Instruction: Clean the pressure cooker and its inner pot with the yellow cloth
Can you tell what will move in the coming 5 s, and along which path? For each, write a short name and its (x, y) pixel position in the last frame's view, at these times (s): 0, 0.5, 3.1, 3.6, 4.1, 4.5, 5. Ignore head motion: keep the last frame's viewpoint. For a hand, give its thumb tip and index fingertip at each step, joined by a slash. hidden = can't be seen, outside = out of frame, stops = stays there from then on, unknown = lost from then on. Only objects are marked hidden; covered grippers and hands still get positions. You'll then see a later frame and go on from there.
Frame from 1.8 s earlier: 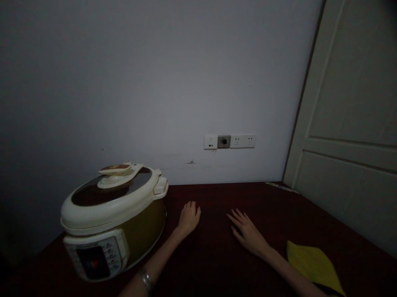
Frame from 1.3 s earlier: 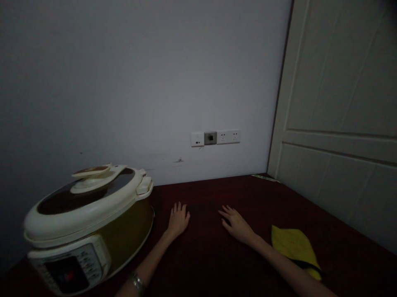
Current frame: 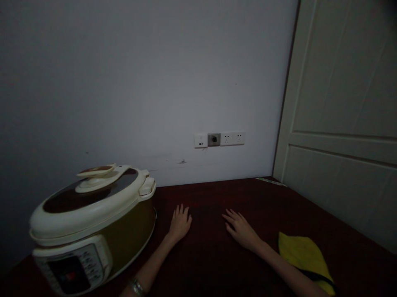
pressure cooker: (96, 233) (96, 233) (100, 230) (112, 226) (168, 211) (195, 207) (197, 205)
hinged pressure cooker lid: (91, 195) (91, 195) (96, 192) (106, 189) (167, 174) (194, 175) (197, 174)
right hand: (227, 225)/(222, 215) (227, 225)/(222, 215) (151, 181)/(149, 195) (161, 172)/(158, 183) (209, 165)/(209, 172) (229, 167)/(231, 174) (230, 167)/(233, 174)

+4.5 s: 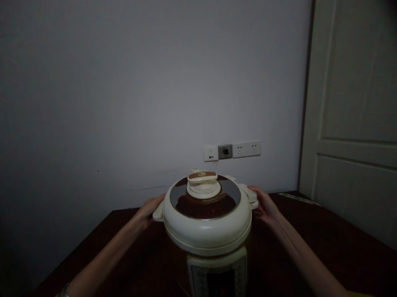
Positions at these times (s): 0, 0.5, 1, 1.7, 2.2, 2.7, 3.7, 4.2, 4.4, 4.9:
left hand: (171, 195)/(171, 206) (177, 194)/(176, 205) (177, 194)/(173, 208) (183, 170)/(180, 170) (225, 174)/(214, 176) (220, 175)/(213, 175) (220, 178)/(215, 178) (219, 180)/(217, 178) stops
right hand: (247, 189)/(250, 198) (248, 187)/(251, 197) (247, 188)/(251, 197) (255, 189)/(251, 199) (247, 216)/(248, 212) (247, 216)/(249, 212) (248, 216)/(249, 213) (248, 216)/(249, 213) (248, 216)/(249, 213) (263, 191)/(257, 191)

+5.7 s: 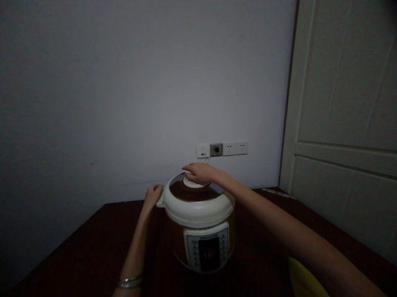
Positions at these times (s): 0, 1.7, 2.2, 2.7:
hinged pressure cooker lid: (198, 193) (197, 191) (199, 183) (208, 163)
right hand: (185, 175)/(182, 169) (186, 173)/(186, 173) (190, 165)/(188, 164) (207, 144)/(203, 144)

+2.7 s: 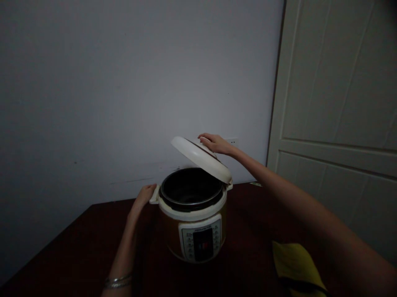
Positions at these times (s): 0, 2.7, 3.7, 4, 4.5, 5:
hinged pressure cooker lid: (202, 159) (253, 147) stops
orange inner pot: (192, 187) (192, 187) (192, 187) (193, 188) (193, 189) (191, 175)
left hand: (157, 184)/(158, 192) (156, 185)/(157, 193) (171, 182)/(160, 191) (167, 187)/(158, 194) (165, 186)/(159, 192) (159, 160)/(150, 165)
right hand: (200, 140)/(196, 141) (270, 144)/(260, 147) (212, 169)/(211, 164) (216, 177)/(218, 175) (218, 177)/(218, 177) (215, 155)/(218, 159)

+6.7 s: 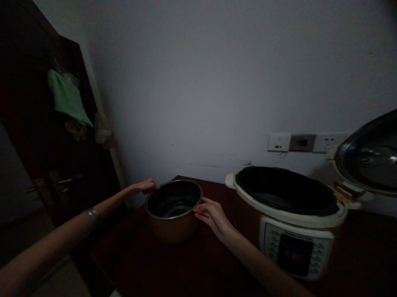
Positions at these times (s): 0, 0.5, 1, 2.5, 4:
orange inner pot: (174, 210) (173, 214) (172, 213) (166, 205) (166, 205)
yellow cloth: hidden hidden hidden outside (264, 193)
left hand: (161, 188)/(151, 190) (160, 192)/(151, 194) (159, 194)/(150, 195) (237, 171)/(233, 173) (234, 171)/(237, 175)
right hand: (200, 210)/(196, 200) (201, 215)/(197, 206) (204, 220)/(201, 208) outside (268, 205)/(268, 202)

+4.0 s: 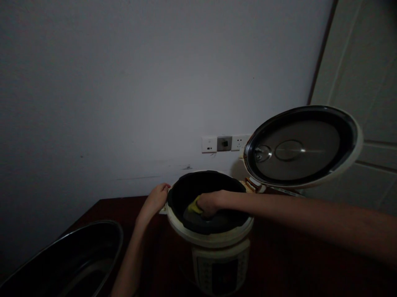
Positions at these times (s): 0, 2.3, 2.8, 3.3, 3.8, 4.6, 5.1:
yellow cloth: (198, 207) (187, 214) (200, 209) (211, 204) (210, 220) (197, 203) (215, 218)
right hand: (203, 219)/(203, 213) (201, 226)/(198, 232) unknown

